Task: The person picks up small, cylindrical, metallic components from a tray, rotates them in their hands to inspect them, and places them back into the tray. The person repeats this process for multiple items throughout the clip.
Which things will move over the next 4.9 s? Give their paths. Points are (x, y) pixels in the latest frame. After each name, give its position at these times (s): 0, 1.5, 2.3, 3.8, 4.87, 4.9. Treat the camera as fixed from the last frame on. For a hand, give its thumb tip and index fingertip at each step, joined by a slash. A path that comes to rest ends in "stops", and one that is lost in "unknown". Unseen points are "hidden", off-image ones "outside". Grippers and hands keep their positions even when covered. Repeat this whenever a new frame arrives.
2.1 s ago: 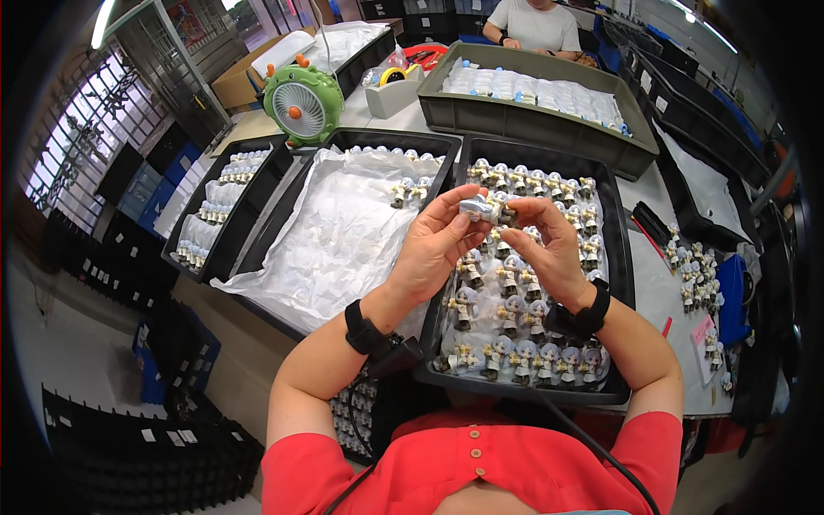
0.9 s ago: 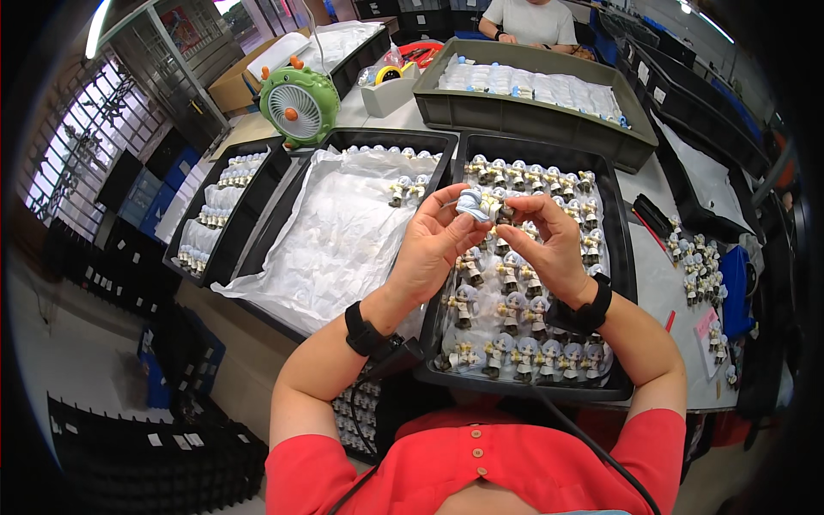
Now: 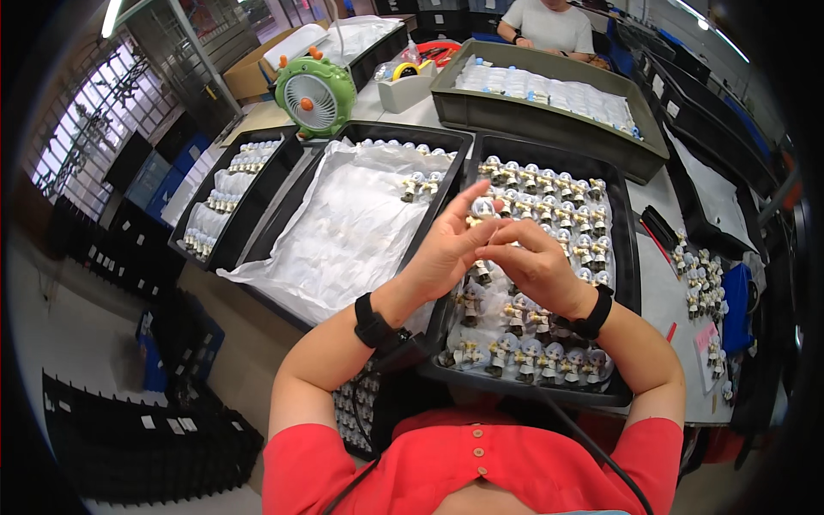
white and gold figurine: (484, 212) (394, 173) (399, 182) stops
white and gold figurine: (470, 301) (500, 269) (501, 228) (507, 229) (493, 226) (492, 227)
left hand: (486, 215)/(485, 184) (400, 171)/(396, 160) (483, 203)/(492, 190) (492, 222)/(515, 214) (498, 224)/(508, 203) (495, 219)/(502, 199)
right hand: (498, 257)/(487, 251) (494, 288)/(489, 262) (503, 258)/(506, 194) (504, 261)/(518, 192) (506, 261)/(523, 184) (505, 261)/(522, 184)

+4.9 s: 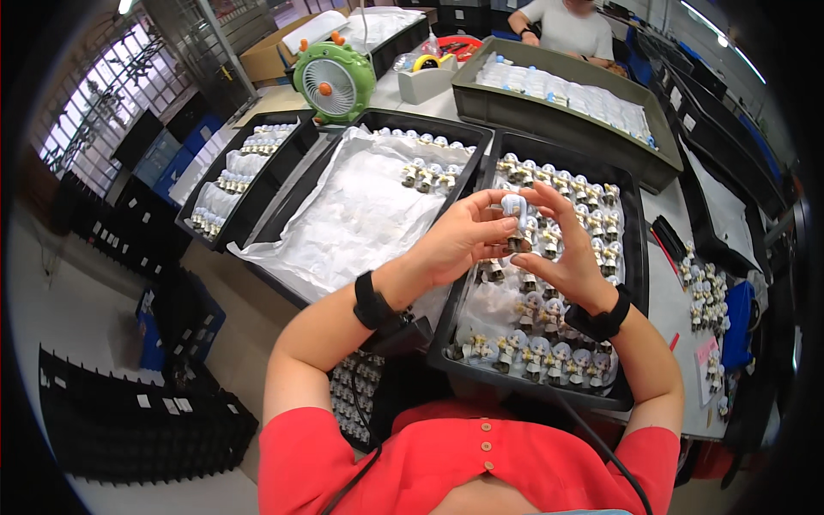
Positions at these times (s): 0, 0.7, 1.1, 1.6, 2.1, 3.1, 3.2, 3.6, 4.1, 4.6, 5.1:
white and gold figurine: (515, 221) (397, 159) (398, 167) stops
white and gold figurine: hidden (528, 266) (530, 263) (530, 225) (522, 221) (517, 234) (518, 231) (516, 227) (513, 222) stops
left hand: (510, 214)/(517, 195) (395, 165)/(392, 154) (404, 150)/(400, 135) (516, 215)/(524, 198) (510, 216)/(518, 196) (522, 240)/(531, 215) (522, 240)/(530, 214) (508, 219)/(526, 219) (496, 204)/(517, 211) (513, 227)/(507, 201) (519, 235)/(516, 199)
right hand: (517, 257)/(539, 181) (525, 237)/(534, 183) (522, 281)/(529, 244) (526, 250)/(538, 182) (515, 258)/(533, 178) (505, 263)/(523, 191) (510, 254)/(521, 192) (521, 237)/(513, 207) (532, 219)/(519, 204) (518, 241)/(529, 218) (511, 246)/(517, 223)

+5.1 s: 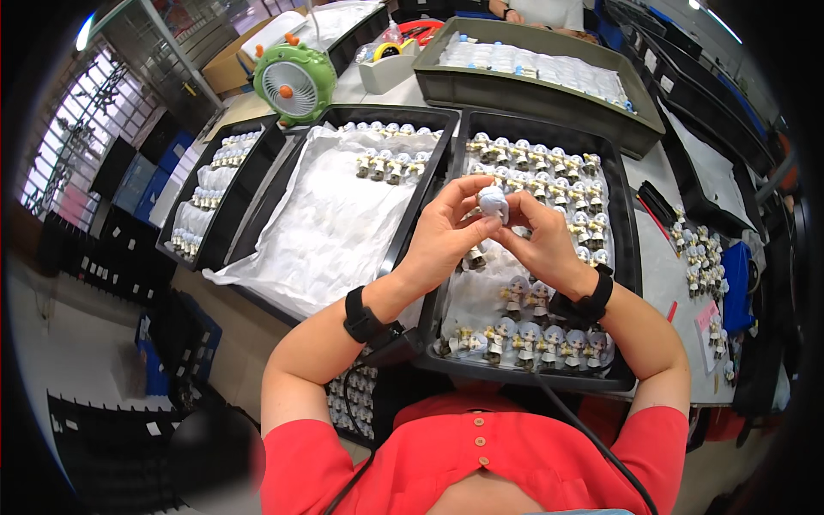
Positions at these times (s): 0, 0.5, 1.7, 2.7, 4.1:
white and gold figurine: (492, 205) (346, 130) (350, 159) stops
white and gold figurine: (475, 256) (475, 256) (468, 236) (484, 212) (489, 208)
left hand: (498, 220)/(492, 181) (362, 133)/(351, 126) (475, 182)/(480, 161) (479, 204)/(474, 189) (467, 203)/(485, 191)
right hand: (493, 232)/(497, 207) (496, 225)/(491, 198) (485, 256)/(479, 204) (487, 250)/(480, 189) (494, 217)/(495, 196)

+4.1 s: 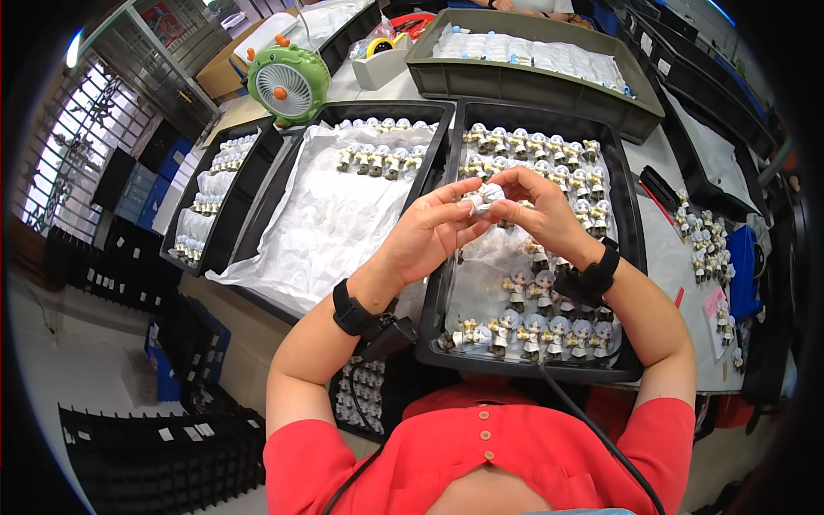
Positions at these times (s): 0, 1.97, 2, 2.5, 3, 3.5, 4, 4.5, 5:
white and gold figurine: (483, 201) (487, 202) (487, 202) (482, 205) (331, 131) (336, 150) stops
white and gold figurine: (516, 290) (516, 290) (516, 290) (516, 290) (516, 290) (516, 290) (519, 286) (507, 224) (489, 219)
left hand: (464, 196)/(482, 183) (474, 192)/(487, 176) (474, 192)/(487, 176) (470, 194)/(484, 180) (350, 136)/(338, 130) (339, 155)/(332, 147) (361, 129)/(355, 116) (499, 225)/(498, 177) (481, 211)/(487, 180)
right hand: (492, 208)/(493, 187) (503, 196)/(484, 171) (503, 196)/(484, 172) (498, 202)/(483, 178) (498, 206)/(486, 186) (504, 203)/(495, 191) (530, 302)/(514, 274) (504, 241)/(502, 212) (500, 229)/(493, 192)

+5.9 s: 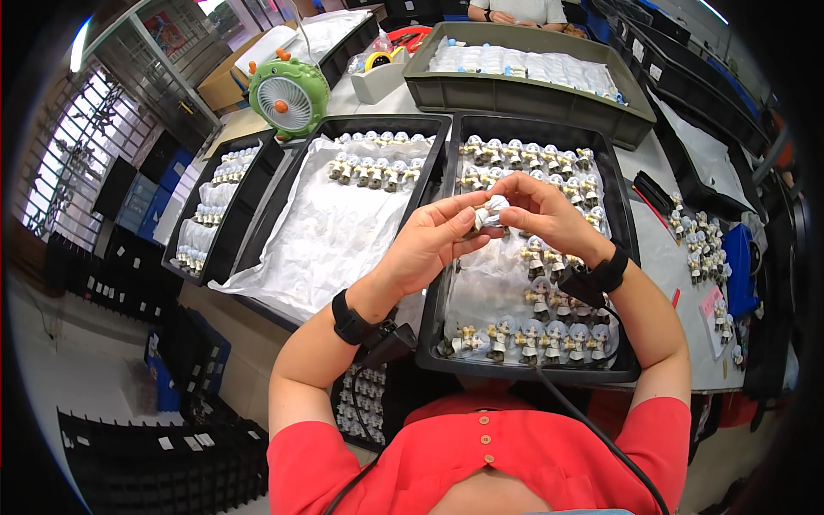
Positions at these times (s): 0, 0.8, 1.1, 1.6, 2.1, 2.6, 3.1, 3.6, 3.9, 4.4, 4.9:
white and gold figurine: (488, 215) (482, 206) (482, 208) (485, 212) (487, 212) (477, 206) (471, 197) (465, 196) (369, 136) (333, 131) (343, 129)
left hand: (468, 206)/(488, 195) (456, 194)/(474, 188) (459, 198)/(476, 191) (481, 215)/(488, 192) (485, 220)/(491, 189) (463, 200)/(475, 181) (450, 190)/(457, 178) (457, 192)/(456, 172) (381, 143)/(367, 132) (343, 134)/(323, 110) (351, 133)/(347, 111)
right hand: (501, 213)/(493, 199) (510, 188)/(491, 196) (502, 204)/(485, 193) (496, 227)/(487, 197) (495, 224)/(497, 194) (487, 245)/(489, 180) (487, 226)/(493, 195) (488, 225)/(487, 198) (488, 228)/(479, 202) (495, 223)/(487, 204) (493, 224)/(486, 208)

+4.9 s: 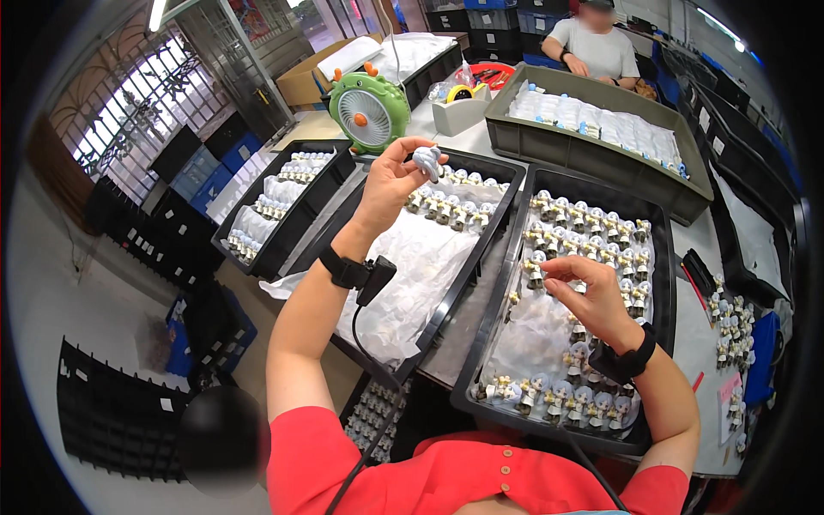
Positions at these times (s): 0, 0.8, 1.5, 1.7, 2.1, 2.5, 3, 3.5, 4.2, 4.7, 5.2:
white and gold figurine: (426, 162) (390, 183) (391, 190) stops
white and gold figurine: hidden hidden (577, 307) (574, 294) (557, 281) (538, 263) (546, 254) (547, 259) (541, 261) (543, 262) (532, 261)
left hand: (433, 167)/(432, 145) (389, 186)/(390, 174) (483, 186)/(489, 168) (541, 265)/(553, 230) (552, 272)/(552, 244) (527, 246)/(529, 232) (524, 245)/(536, 218) (537, 267)/(537, 217) (528, 252)/(531, 222) (524, 255)/(535, 219) (531, 253)/(533, 226)
right hand: (550, 284)/(546, 267) (554, 282)/(550, 264) (576, 323)/(581, 299) (570, 306)/(569, 272) (553, 289)/(559, 248) (549, 285)/(557, 257) (566, 265)/(542, 267) (543, 288)/(562, 268) (554, 276)/(560, 263) (550, 282)/(560, 254) (557, 269)/(542, 256)

